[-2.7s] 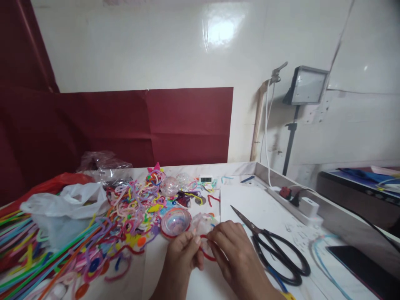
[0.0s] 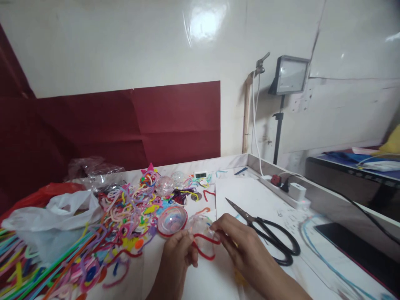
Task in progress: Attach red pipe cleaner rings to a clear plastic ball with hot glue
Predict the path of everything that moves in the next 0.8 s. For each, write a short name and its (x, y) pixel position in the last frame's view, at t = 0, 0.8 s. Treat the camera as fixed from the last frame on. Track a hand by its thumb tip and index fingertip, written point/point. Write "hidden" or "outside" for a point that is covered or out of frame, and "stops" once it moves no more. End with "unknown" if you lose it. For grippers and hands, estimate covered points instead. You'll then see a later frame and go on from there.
yellow hot glue gun: (240, 277) (247, 264)
right hand: (219, 232)/(212, 238) (281, 281)/(266, 273)

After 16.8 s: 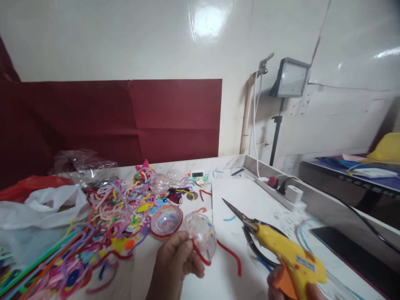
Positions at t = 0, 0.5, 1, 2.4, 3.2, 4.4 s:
clear plastic ball half: (199, 236) (187, 224) (192, 229) (195, 228) (198, 228) (197, 232)
red pipe cleaner: (217, 244) (204, 229) (210, 235) (198, 243) (199, 245) (201, 245)
yellow hot glue gun: hidden hidden (234, 272) (221, 270) stops
left hand: (197, 238)/(195, 243) (183, 229)/(179, 229) (187, 232)/(184, 232) (198, 240)/(195, 245) (203, 242)/(199, 251) (200, 242)/(194, 252)

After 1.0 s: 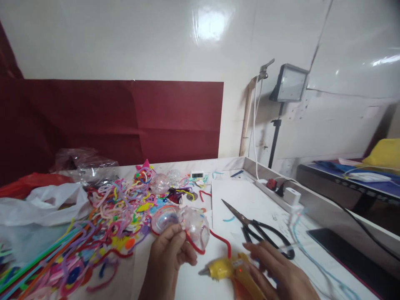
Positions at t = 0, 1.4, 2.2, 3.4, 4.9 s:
red pipe cleaner: (211, 234) (200, 242) (201, 243) (202, 243) (196, 237)
yellow hot glue gun: (234, 271) (221, 269) stops
left hand: (190, 230)/(186, 231) (200, 238)/(196, 244) (205, 240)/(201, 249) (202, 240)/(196, 250) (193, 238)/(190, 245)
right hand: (247, 266)/(239, 248) (211, 242)/(207, 249) (212, 239)/(206, 252) (213, 241)/(215, 248) (208, 233)/(207, 233)

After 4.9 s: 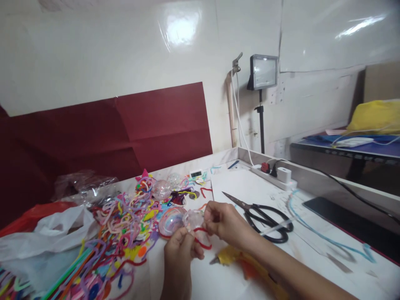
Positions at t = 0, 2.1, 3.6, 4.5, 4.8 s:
clear plastic ball half: (195, 225) (187, 221) stops
red pipe cleaner: (200, 231) (192, 235) stops
right hand: (210, 225)/(209, 224) (200, 224)/(197, 222) (197, 226)/(202, 228) (196, 228)/(199, 228) (196, 229)/(199, 229)

